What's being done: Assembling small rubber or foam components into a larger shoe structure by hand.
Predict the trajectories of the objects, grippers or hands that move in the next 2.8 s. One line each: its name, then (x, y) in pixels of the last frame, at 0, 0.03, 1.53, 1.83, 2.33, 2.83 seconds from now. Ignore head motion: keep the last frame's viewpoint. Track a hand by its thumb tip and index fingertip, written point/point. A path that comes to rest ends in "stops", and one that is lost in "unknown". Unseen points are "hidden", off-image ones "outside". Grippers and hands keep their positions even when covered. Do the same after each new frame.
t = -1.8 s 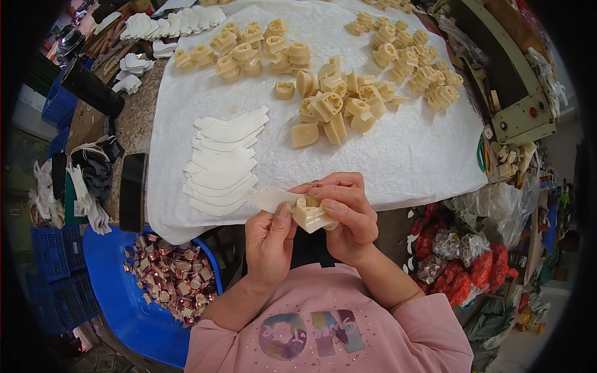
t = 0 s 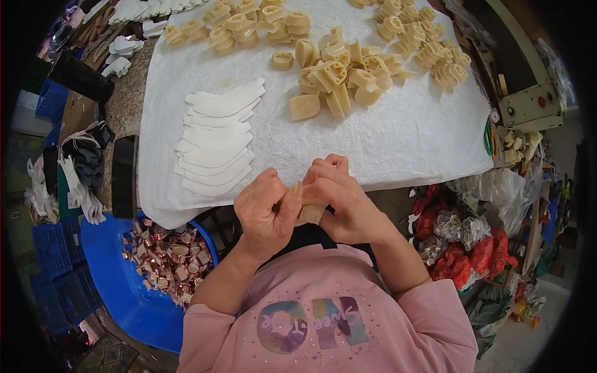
beige plastic heel block: (311, 211) (310, 212) (337, 190) (326, 207) (313, 173) (310, 183)
white curved cover strip: (298, 194) (298, 195) (302, 181) (306, 209) (293, 184) (291, 178)
left hand: (308, 197)/(295, 193) (307, 198)/(295, 194) (291, 191)/(290, 189) (302, 208)/(294, 212) (298, 193)/(287, 189) (290, 184)/(281, 182)
right hand: (316, 209)/(302, 200) (317, 209)/(301, 202) (322, 181)/(307, 169) (312, 205)/(297, 180) (300, 174)/(289, 153) (297, 183)/(295, 174)

